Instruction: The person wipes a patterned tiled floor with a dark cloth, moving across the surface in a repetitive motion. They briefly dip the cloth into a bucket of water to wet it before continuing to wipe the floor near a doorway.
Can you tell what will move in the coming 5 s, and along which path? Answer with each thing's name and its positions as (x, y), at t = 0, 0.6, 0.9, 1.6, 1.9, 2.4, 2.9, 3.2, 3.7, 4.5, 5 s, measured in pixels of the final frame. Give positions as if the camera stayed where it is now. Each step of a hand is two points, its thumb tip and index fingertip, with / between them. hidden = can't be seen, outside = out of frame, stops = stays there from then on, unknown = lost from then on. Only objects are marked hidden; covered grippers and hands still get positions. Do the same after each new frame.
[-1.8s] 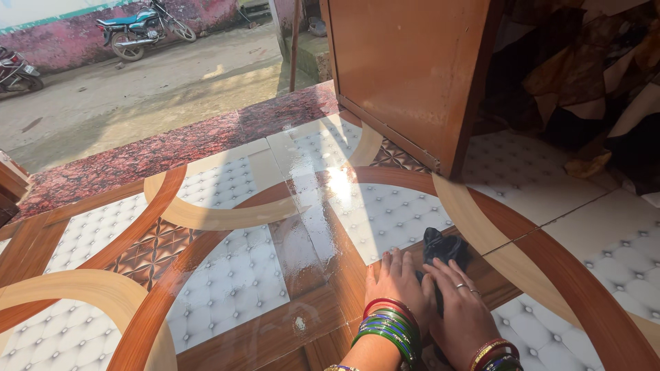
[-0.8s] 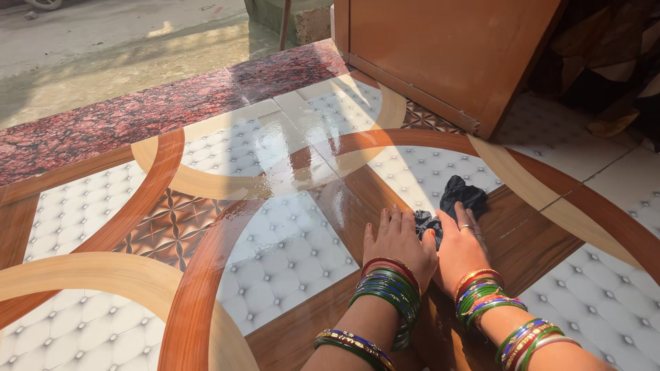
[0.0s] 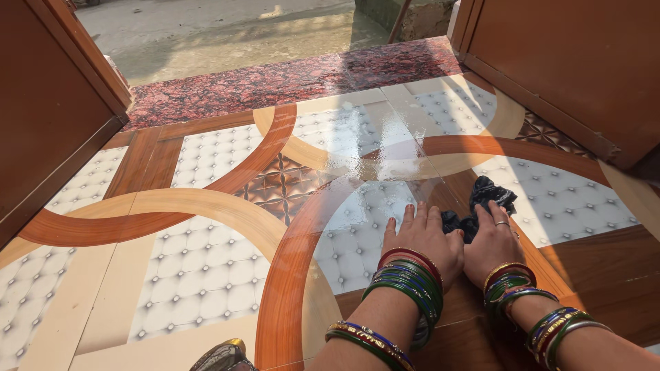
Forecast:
dark cloth: (482, 208) (418, 169) (377, 171) (505, 137) (550, 169) (556, 187) (397, 140) (336, 148) (341, 153) (453, 173) (385, 141)
left hand: (456, 234)/(429, 207) (432, 185)/(410, 163) (421, 170)/(398, 154) (485, 164)/(465, 150) (496, 185)/(474, 169) (474, 192)/(460, 173) (402, 159)/(384, 138) (333, 168)/(316, 155) (343, 171)/(330, 161) (435, 183)/(421, 164) (361, 156)/(350, 145)
right hand: (456, 236)/(481, 206) (412, 193)/(410, 176) (397, 196)/(394, 174) (490, 152)/(512, 138) (533, 186)/(564, 172) (521, 197)/(566, 191) (392, 167)/(396, 141) (336, 173)/(333, 151) (347, 176)/(343, 156) (440, 194)/(456, 178) (368, 159)/(389, 137)

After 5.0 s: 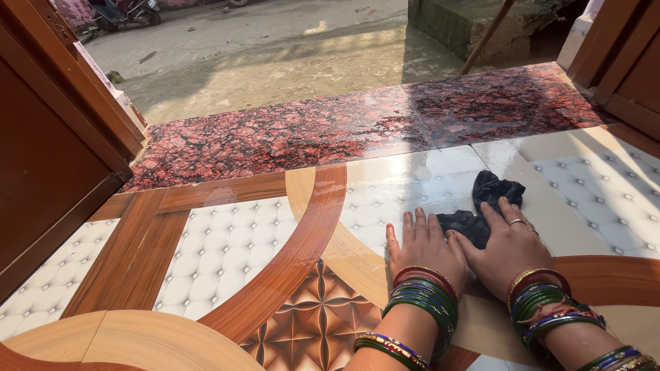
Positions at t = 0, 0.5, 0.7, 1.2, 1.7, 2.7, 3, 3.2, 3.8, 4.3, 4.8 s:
dark cloth: (483, 209) (357, 215) (304, 241) (349, 247) (395, 260) outside outside outside (393, 310) (388, 357) outside
left hand: (450, 235)/(427, 213) (337, 254)/(323, 234) (286, 290)/(273, 267) (330, 286)/(316, 264) (349, 320)/(321, 274) outside outside outside outside/(366, 317) outside/(341, 348) outside
right hand: (456, 236)/(487, 201) (341, 247)/(360, 207) (293, 283)/(306, 236) (338, 284)/(354, 240) (359, 287)/(408, 247) outside outside outside (386, 360)/(405, 305) outside/(394, 361) outside

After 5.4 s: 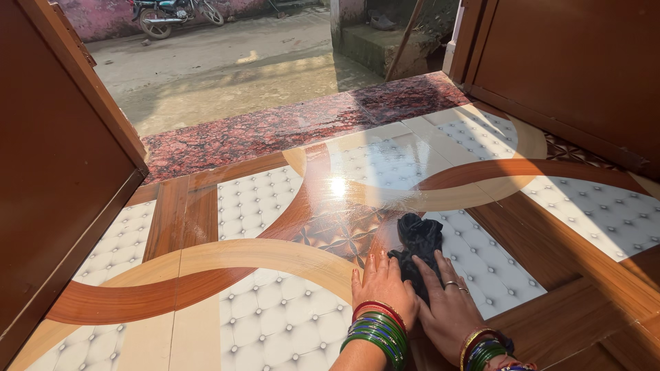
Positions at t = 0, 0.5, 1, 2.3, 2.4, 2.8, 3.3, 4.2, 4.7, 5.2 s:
dark cloth: (419, 248) (413, 244) (514, 236) (608, 260) (646, 274) (553, 218) (464, 211) (454, 214) (306, 316) outside
left hand: (408, 283)/(389, 255) (408, 283)/(384, 258) (517, 277)/(487, 250) (630, 307)/(593, 268) outside/(633, 283) (559, 250)/(518, 223) (471, 243)/(432, 219) (458, 252)/(422, 225) outside/(274, 348) outside
right hand: (411, 292)/(418, 255) (409, 297)/(410, 259) (517, 293)/(520, 249) (617, 324)/(618, 275) (658, 335)/(657, 290) (553, 253)/(553, 218) (467, 247)/(462, 216) (456, 250)/(455, 218) outside/(307, 320) outside

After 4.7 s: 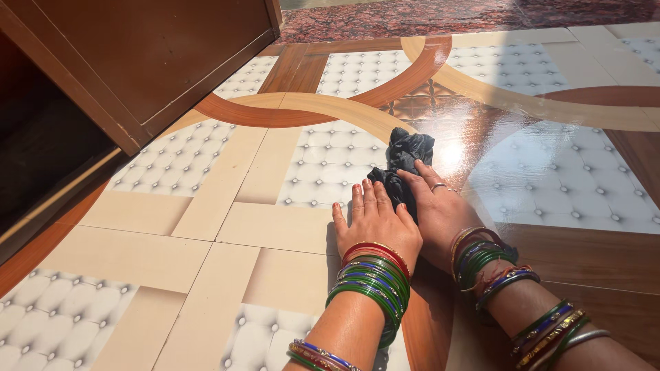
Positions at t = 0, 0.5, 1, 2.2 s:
dark cloth: (404, 166) (297, 238) (343, 237) (27, 352)
left hand: (399, 206)/(373, 180) (296, 306)/(273, 267) (344, 300)/(303, 260) outside
right hand: (405, 210)/(404, 171) (300, 310)/(274, 246) (344, 288)/(358, 235) outside/(28, 355)

